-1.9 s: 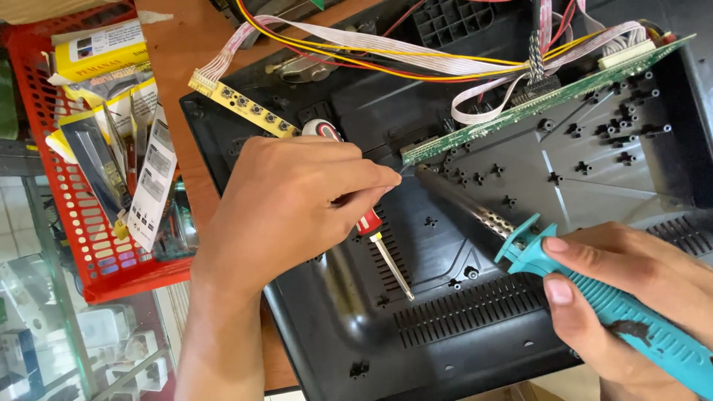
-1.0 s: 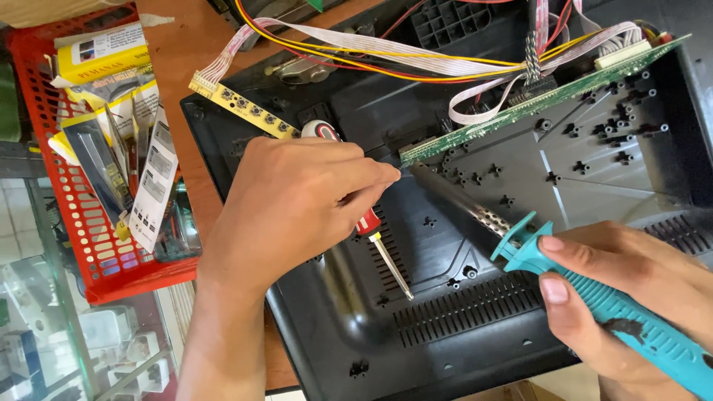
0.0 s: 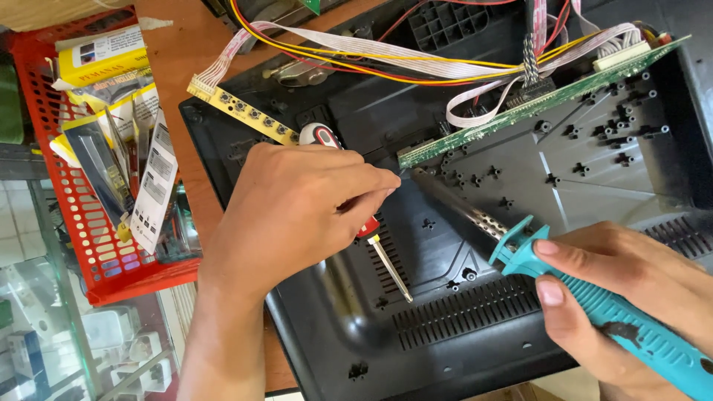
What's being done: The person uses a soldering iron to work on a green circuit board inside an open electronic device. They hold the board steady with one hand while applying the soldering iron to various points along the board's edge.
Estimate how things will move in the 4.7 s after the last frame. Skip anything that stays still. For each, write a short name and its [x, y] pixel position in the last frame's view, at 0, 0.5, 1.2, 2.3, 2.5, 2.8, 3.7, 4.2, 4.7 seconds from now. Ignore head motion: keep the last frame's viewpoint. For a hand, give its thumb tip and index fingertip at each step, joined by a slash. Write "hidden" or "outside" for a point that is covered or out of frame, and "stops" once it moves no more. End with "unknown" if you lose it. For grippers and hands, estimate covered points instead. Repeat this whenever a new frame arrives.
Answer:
teal soldering iron: [530, 256] [533, 257] [525, 256] [529, 255] [530, 254] [541, 254] [545, 253] [555, 252] [584, 246]
left hand: [375, 178]/[385, 192] [378, 183]/[389, 198] [375, 181]/[375, 208] [387, 181]/[388, 201] [379, 177]/[382, 206] [387, 178]/[389, 200] [387, 171]/[403, 182] [392, 194]/[380, 234] [395, 212]/[391, 243]
right hand: [547, 284]/[537, 237] [551, 279]/[542, 242] [538, 279]/[528, 242] [547, 281]/[534, 232] [548, 280]/[534, 232] [555, 280]/[549, 238] [569, 276]/[562, 236] [574, 264]/[568, 242] [605, 273]/[588, 231]

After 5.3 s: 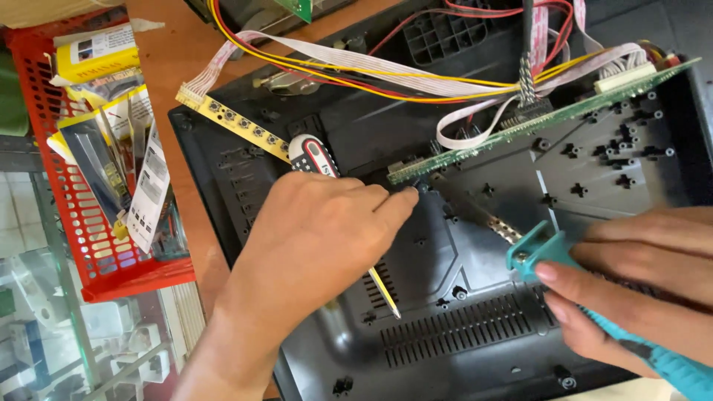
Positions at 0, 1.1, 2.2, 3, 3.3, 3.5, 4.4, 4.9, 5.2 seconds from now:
teal soldering iron: [546, 256] [544, 269] [558, 266] [560, 264] stops
left hand: [365, 204]/[390, 208] [376, 204]/[394, 210] [386, 192]/[401, 208] [400, 193]/[415, 203] [390, 195]/[418, 193] [393, 196]/[419, 194] [393, 196]/[423, 194] [399, 200]/[425, 196] [390, 200]/[418, 197]
right hand: [571, 303]/[540, 264] [561, 316]/[534, 277] [576, 310]/[552, 266] [576, 308]/[551, 265] [576, 311]/[549, 262] [578, 312]/[549, 261] [573, 306]/[552, 262] stops

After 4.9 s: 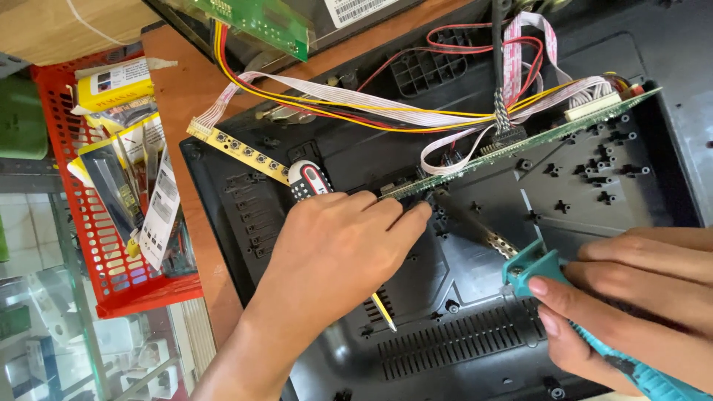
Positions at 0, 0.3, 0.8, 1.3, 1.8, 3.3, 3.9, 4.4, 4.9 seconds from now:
teal soldering iron: [539, 274] [538, 273] [536, 274] [538, 275] [538, 273] [550, 280] [556, 281] [551, 283] [561, 284]
left hand: [391, 218]/[414, 213] [381, 218]/[407, 214] [379, 215]/[405, 214] [382, 217]/[407, 214] [385, 213]/[409, 213] [401, 199]/[400, 223] [403, 199]/[397, 226] [398, 200]/[390, 230] [398, 200]/[403, 220]
right hand: [552, 316]/[524, 270] [546, 314]/[525, 274] [545, 313]/[527, 278] [547, 314]/[530, 277] [548, 315]/[528, 275] [567, 323]/[548, 288] [573, 325]/[552, 287] [569, 334]/[547, 295] [578, 332]/[560, 295]

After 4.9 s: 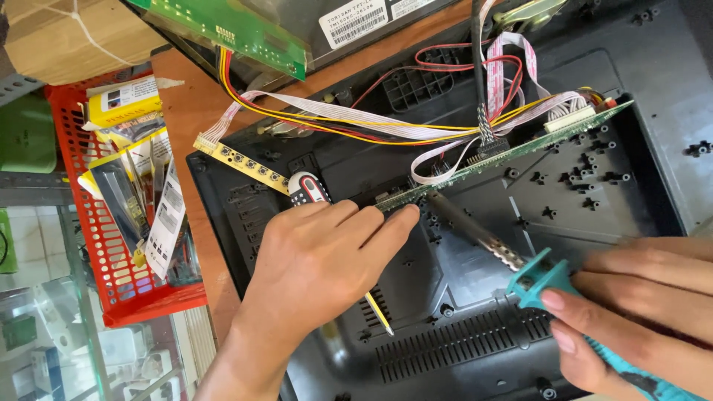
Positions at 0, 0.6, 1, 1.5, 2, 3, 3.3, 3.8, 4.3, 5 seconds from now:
teal soldering iron: [548, 286] [577, 284] [574, 265] [593, 274] [597, 260] [604, 264] [597, 265] [575, 275] stops
left hand: [393, 208]/[399, 227] [455, 212]/[453, 222] [401, 176]/[424, 211] [407, 185]/[408, 217] [363, 212]/[390, 224] [375, 201]/[402, 209] [419, 191]/[413, 216] [404, 193]/[395, 228] [405, 192]/[401, 227] [421, 190]/[420, 214]
right hand: [565, 332]/[547, 296] [598, 327]/[574, 280] [597, 308]/[574, 261] [618, 327]/[596, 264] [619, 318]/[595, 251] [631, 320]/[604, 254] [626, 313]/[599, 253] [602, 321]/[576, 278] stops

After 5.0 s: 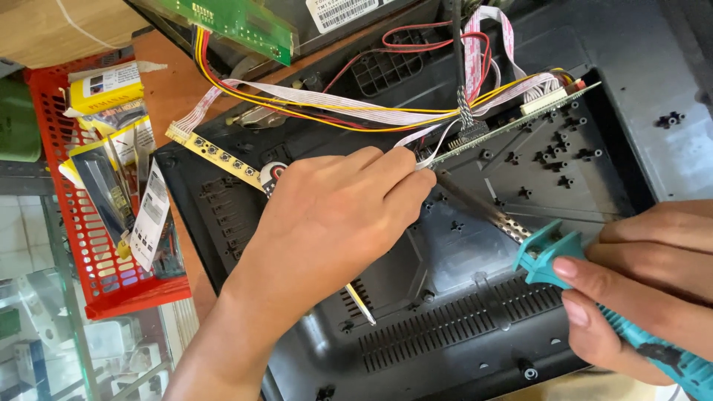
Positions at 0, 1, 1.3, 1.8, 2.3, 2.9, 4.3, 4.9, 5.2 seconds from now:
teal soldering iron: [556, 258] [564, 257] [556, 258] [543, 253] [539, 249] [537, 250] [533, 247] stops
left hand: [400, 172]/[398, 196] [400, 185]/[391, 207] [398, 209]/[374, 221] [404, 199]/[392, 215] [396, 226]/[408, 232] [424, 228]/[415, 241] [414, 219]/[430, 203] [426, 206]/[427, 208] [421, 208]/[428, 203]
right hand: [577, 304]/[554, 258] [585, 302]/[565, 254] [575, 302]/[556, 258] [565, 297]/[540, 253] [562, 292]/[536, 248] [559, 289]/[535, 248] [545, 285]/[526, 245] stops

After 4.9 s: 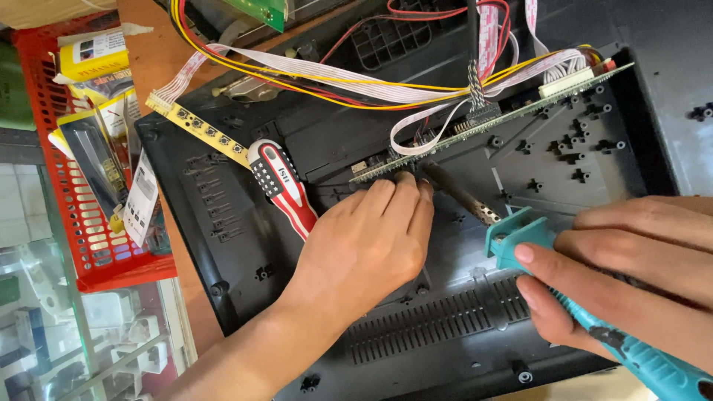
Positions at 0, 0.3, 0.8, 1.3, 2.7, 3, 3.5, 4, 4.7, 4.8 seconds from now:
teal soldering iron: [525, 243] [526, 241] [527, 241] [527, 239] [532, 240] [531, 241] [532, 240] [539, 238] [550, 234] [551, 239]
left hand: [418, 193]/[419, 196] [412, 195]/[420, 190] [415, 195]/[423, 190] [419, 195]/[424, 192] [422, 192]/[426, 191] [416, 193]/[427, 186] [414, 194]/[427, 187] [422, 190]/[429, 187] [441, 219]/[448, 228] [445, 225]/[450, 213]
right hand: [539, 286]/[517, 242] [536, 287]/[517, 241] [539, 285]/[522, 242] [537, 278]/[520, 239] [544, 280]/[527, 242] [542, 281]/[522, 240] [546, 277]/[529, 244] [550, 282]/[537, 242] [553, 275]/[549, 237] [554, 274]/[553, 238]

